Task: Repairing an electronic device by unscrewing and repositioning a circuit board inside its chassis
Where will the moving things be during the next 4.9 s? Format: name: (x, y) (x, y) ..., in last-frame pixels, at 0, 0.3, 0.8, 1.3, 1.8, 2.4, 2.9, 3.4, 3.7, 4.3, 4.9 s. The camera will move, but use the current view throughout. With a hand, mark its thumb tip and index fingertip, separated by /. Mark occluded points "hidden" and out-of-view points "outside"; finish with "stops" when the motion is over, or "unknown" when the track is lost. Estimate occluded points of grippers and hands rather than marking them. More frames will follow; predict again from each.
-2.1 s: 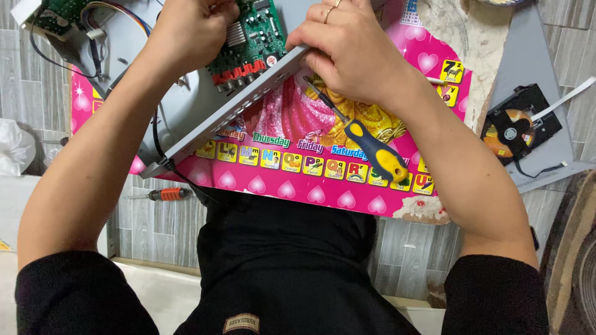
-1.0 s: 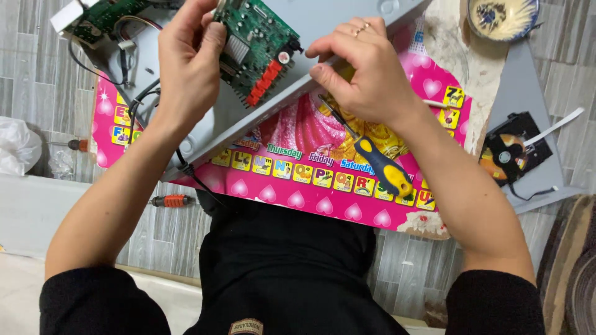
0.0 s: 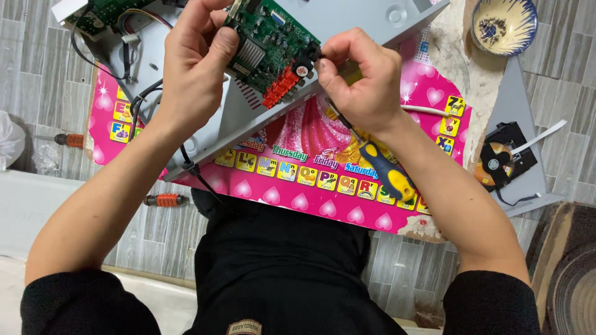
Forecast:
green circuit board with red jacks: (270, 51) (268, 53) (255, 54) (265, 73) (230, 35) (240, 82) (204, 69) (201, 83) (255, 84) (267, 71) (261, 74)
left hand: (235, 33)/(240, 2) (236, 33)/(242, 4) (228, 24)/(242, 25) (247, 48)/(266, 33) (185, 34)/outside (200, 103)/(190, 70) (162, 73)/(148, 48) (166, 68)/(168, 47) (223, 69)/(230, 40) (264, 100)/(271, 60) (260, 95)/(267, 61)
right hand: (322, 62)/(326, 60) (322, 62)/(326, 59) (320, 83)/(320, 71) (324, 85)/(321, 80) (320, 81)/(323, 74) (296, 105)/(298, 55) (271, 134)/(254, 83) (273, 118)/(262, 71) (310, 88)/(293, 46) (302, 74)/(294, 51) (307, 72)/(291, 50)

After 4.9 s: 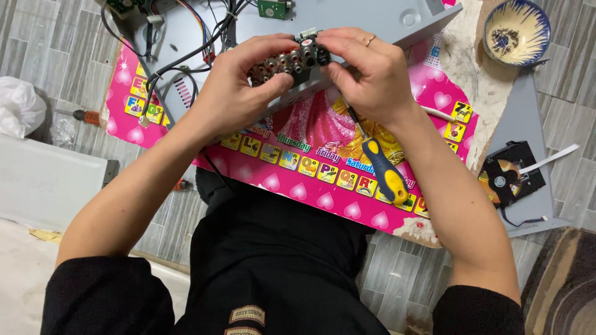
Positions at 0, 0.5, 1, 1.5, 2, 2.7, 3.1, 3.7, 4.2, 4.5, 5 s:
left hand: (283, 84)/(295, 51) (283, 84)/(295, 51) (283, 84)/(294, 53) (282, 84)/(291, 50) (282, 84)/(290, 52) (273, 86)/(293, 68) (273, 85)/(294, 66) (272, 87)/(291, 81) (279, 98)/(287, 83) (278, 106)/(286, 81) (281, 109)/(287, 79)
right hand: (332, 66)/(319, 42) (333, 61)/(320, 44) (333, 61)/(319, 46) (333, 64)/(319, 49) (332, 67)/(319, 48) (332, 67)/(319, 55) (332, 67)/(320, 55) (330, 68)/(319, 57) (329, 66)/(319, 57) (322, 72)/(316, 60) (319, 75)/(307, 67)

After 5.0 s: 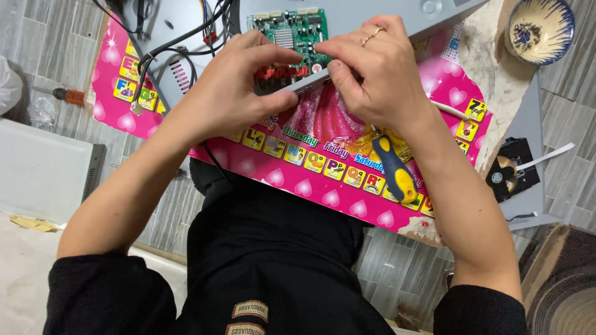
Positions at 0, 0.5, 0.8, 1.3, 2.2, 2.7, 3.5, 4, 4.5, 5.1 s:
green circuit board with red jacks: (291, 47) (294, 54) (297, 55) (286, 4) (281, 49) (284, 46) (297, 49) (297, 47) (295, 50) (293, 54)
left hand: (288, 96)/(295, 63) (270, 63)/(259, 9) (274, 45)/(263, 21) outside/(241, 16) (252, 22)/(250, 33) (254, 23)/(249, 31) (271, 26)/(263, 31) (271, 30)/(266, 36) (271, 36)/(265, 38) (268, 38)/(264, 39)
right hand: (332, 61)/(319, 51) (341, 60)/(326, 53) (341, 81)/(325, 38) (345, 78)/(334, 24) (337, 75)/(320, 63) (364, 71)/(338, 42) (361, 69)/(354, 60) stops

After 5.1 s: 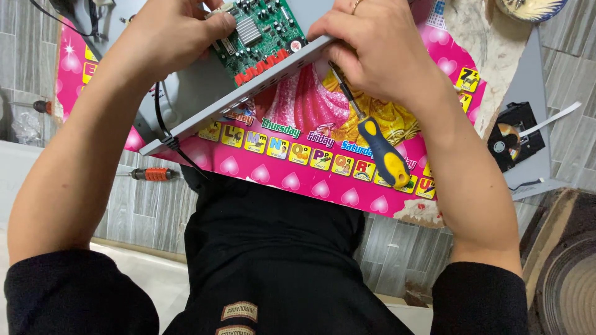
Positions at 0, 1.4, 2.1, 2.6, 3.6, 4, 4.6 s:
green circuit board with red jacks: (258, 37) (266, 39) (276, 106) (274, 137) (275, 177) (284, 172) (293, 173)
left hand: (227, 22)/(223, 24) (220, 58)/(207, 43) (243, 123)/(226, 111) (292, 163)/(270, 116) (276, 154)/(276, 157) (285, 151)/(279, 156) (298, 153)/(292, 162)
right hand: (326, 50)/(316, 38) (326, 67)/(338, 45) (355, 92)/(328, 78) (318, 121)/(315, 108) (303, 160)/(301, 153) (315, 150)/(306, 134) (329, 150)/(311, 145)

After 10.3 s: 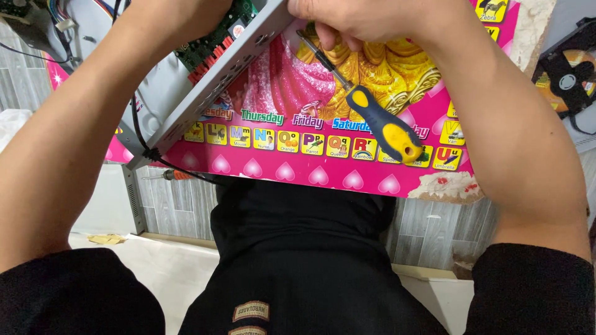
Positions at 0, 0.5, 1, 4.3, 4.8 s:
right hand: (293, 7)/(329, 49) outside/(330, 42) (273, 55)/(266, 15) unknown

